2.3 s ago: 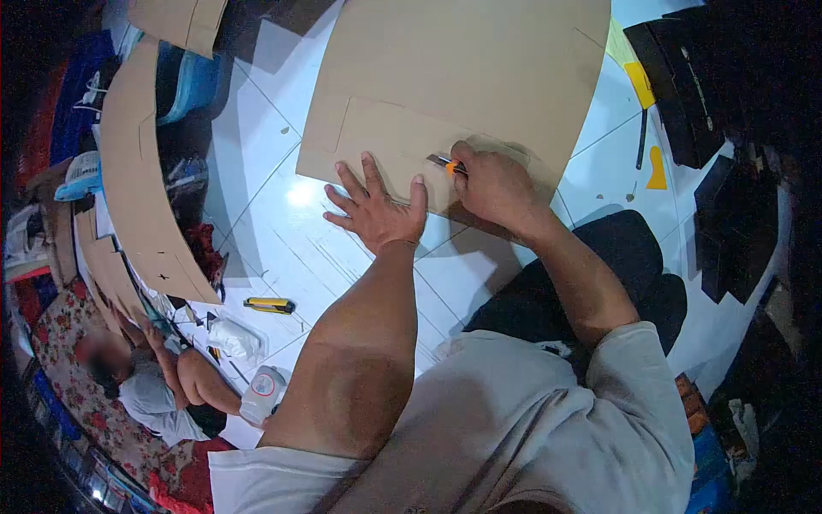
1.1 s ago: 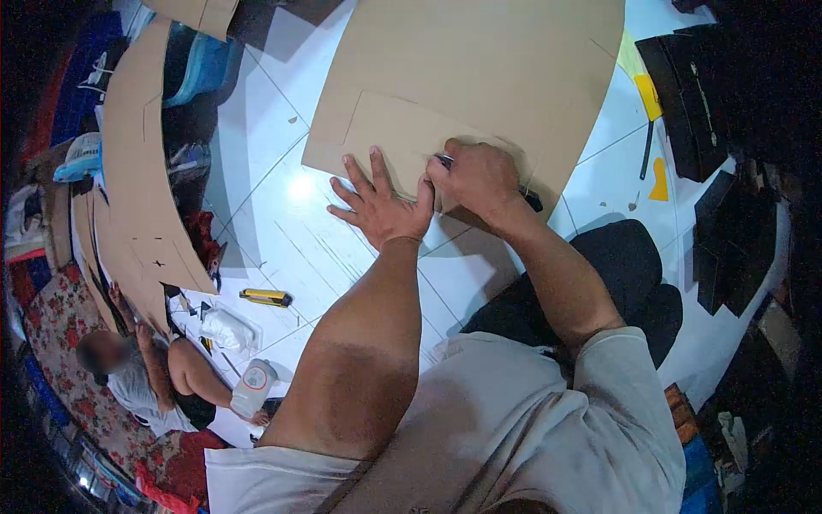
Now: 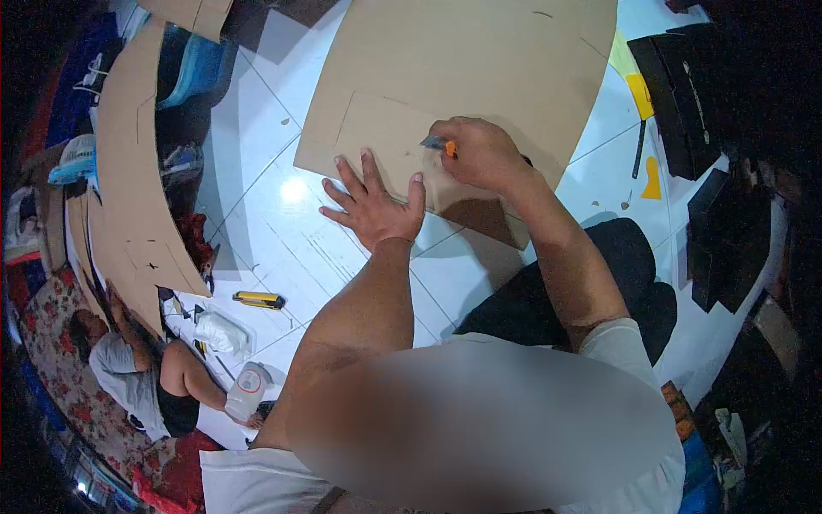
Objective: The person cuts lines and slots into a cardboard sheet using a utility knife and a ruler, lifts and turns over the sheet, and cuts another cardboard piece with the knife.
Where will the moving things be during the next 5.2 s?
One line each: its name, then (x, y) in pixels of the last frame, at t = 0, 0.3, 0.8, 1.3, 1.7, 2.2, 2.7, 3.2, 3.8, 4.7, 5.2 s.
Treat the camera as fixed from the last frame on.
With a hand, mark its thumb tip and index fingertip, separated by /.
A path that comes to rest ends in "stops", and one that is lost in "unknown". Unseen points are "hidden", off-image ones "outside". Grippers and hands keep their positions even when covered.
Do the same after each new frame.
orange and black utility knife: (451, 149) (461, 160) (525, 113) (649, 146) (642, 152) (632, 156) (644, 148) (458, 186) (432, 166) (421, 142) (463, 133)
small metal ruler: (640, 149) (640, 149) (640, 149) (640, 149) (638, 145) (633, 155) (650, 128) (430, 182) (420, 174) (423, 180) (423, 182)
right hand: (446, 155)/(438, 137) (454, 168)/(447, 151) (517, 116)/(518, 102) (640, 154)/(647, 158) (626, 162)/(638, 167) (622, 174)/(631, 169) (622, 149)/(629, 141) (463, 191)/(456, 174) (439, 176)/(436, 162) (426, 151)/(421, 141) (405, 153)/(400, 141)

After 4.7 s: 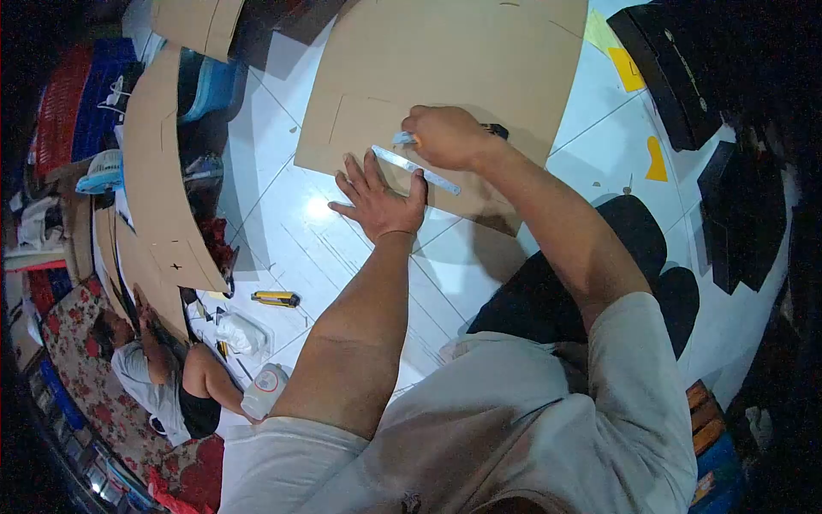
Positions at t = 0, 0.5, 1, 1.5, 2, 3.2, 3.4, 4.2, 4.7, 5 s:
orange and black utility knife: (414, 137) (453, 126) (446, 119) (541, 92) (583, 132) (455, 146) (437, 153) (428, 154) (426, 147) (428, 139)
right hand: (419, 145)/(414, 137) (401, 149)/(396, 140) (399, 149)/(392, 141) (522, 93)/(528, 84) (593, 106)/(583, 100) (465, 162)/(454, 134) (454, 169)/(443, 146) (444, 169)/(433, 146) (446, 158)/(430, 138) (452, 148)/(429, 136)

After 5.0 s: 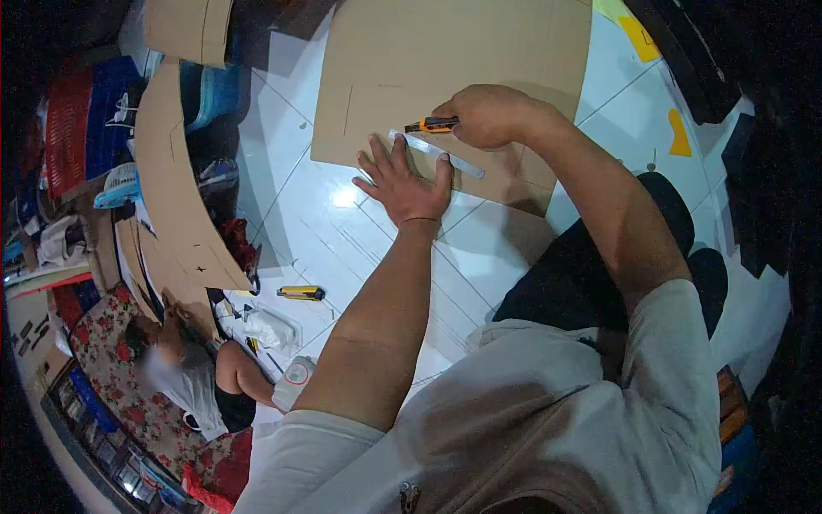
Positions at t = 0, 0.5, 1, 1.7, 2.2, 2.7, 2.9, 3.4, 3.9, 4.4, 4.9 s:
orange and black utility knife: (439, 125) (441, 125) (443, 126) (429, 140) (455, 143) (471, 147) (476, 150) (483, 152) (442, 141) (445, 140) (429, 138)
right hand: (465, 132)/(441, 121) (462, 134)/(437, 122) (467, 136)/(440, 122) (457, 160)/(439, 143) (488, 159)/(467, 142) (506, 166)/(484, 141) (515, 175)/(494, 145) (515, 175)/(495, 144) (459, 155)/(443, 130) (461, 154)/(444, 129) (452, 155)/(440, 134)

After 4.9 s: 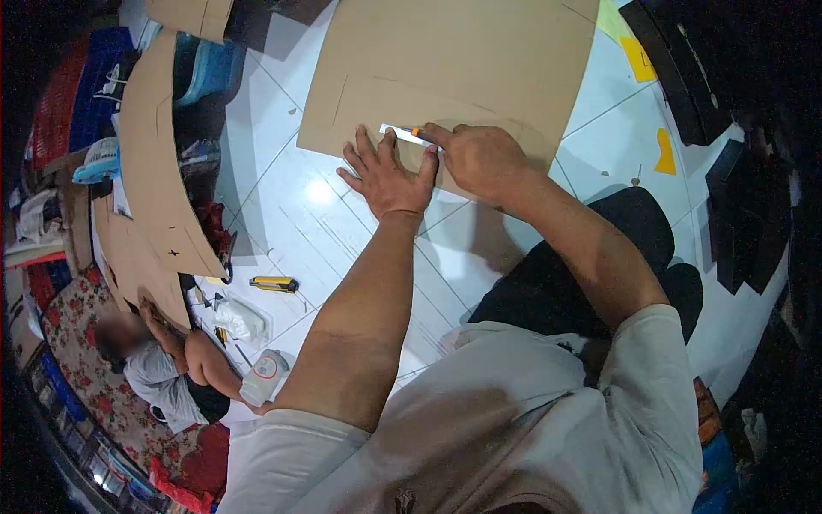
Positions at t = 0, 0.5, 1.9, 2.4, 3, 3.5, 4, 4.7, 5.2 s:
orange and black utility knife: (421, 134) (468, 150) (429, 138) stops
right hand: (443, 153)/(432, 131) (501, 177)/(484, 148) (442, 154)/(432, 128) stops

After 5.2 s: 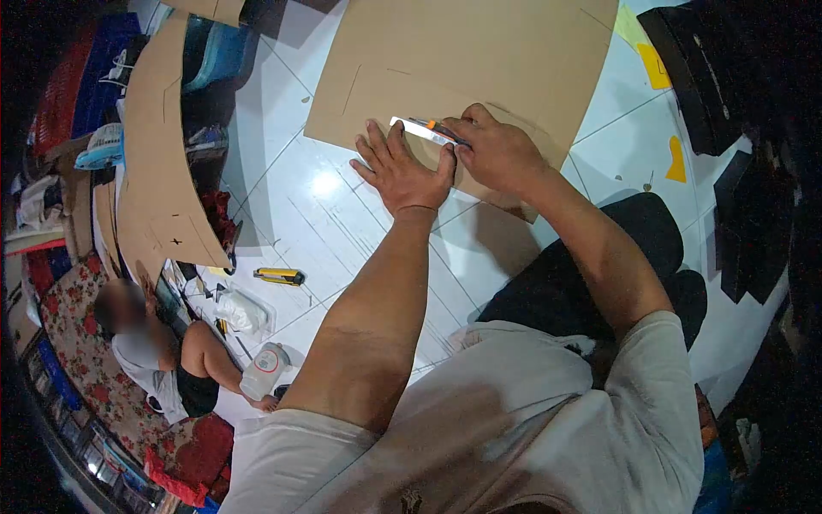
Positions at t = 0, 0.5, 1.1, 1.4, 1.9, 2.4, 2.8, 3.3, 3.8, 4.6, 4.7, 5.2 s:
orange and black utility knife: (447, 132) (443, 117) (443, 118) (444, 118) (449, 120) (450, 120) (450, 120) (437, 123) (456, 133) (488, 148) stops
right hand: (461, 150)/(450, 124) (465, 132)/(442, 116) (465, 133)/(441, 116) (468, 130)/(444, 117) (472, 131)/(451, 112) (471, 134)/(446, 118) (473, 133)/(447, 116) (462, 151)/(444, 128) (491, 157)/(470, 135) (522, 173)/(498, 145) (519, 171)/(498, 144) (516, 169)/(496, 143)

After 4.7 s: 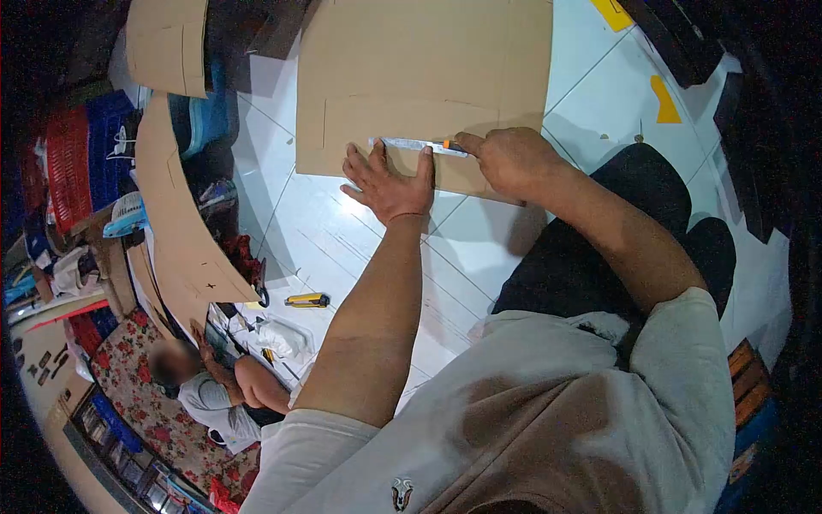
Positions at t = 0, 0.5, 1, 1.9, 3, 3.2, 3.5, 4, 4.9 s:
orange and black utility knife: (453, 145) (452, 144) (418, 139) (406, 138) (460, 145) (470, 146) (464, 132) (469, 104) (506, 152)
left hand: (431, 154)/(374, 144) (432, 154)/(374, 144) (430, 155)/(374, 142) (429, 156)/(373, 141) (427, 153)/(372, 149) (425, 154)/(369, 150) (416, 164)/(364, 146) (416, 160)/(363, 144) (420, 152)/(366, 139)
right hand: (488, 158)/(464, 137) (485, 157)/(462, 137) (436, 153)/(421, 129) (429, 159)/(416, 133) (492, 165)/(473, 137) (488, 164)/(473, 135) (479, 146)/(466, 123) (486, 118)/(482, 99) (506, 171)/(516, 152)

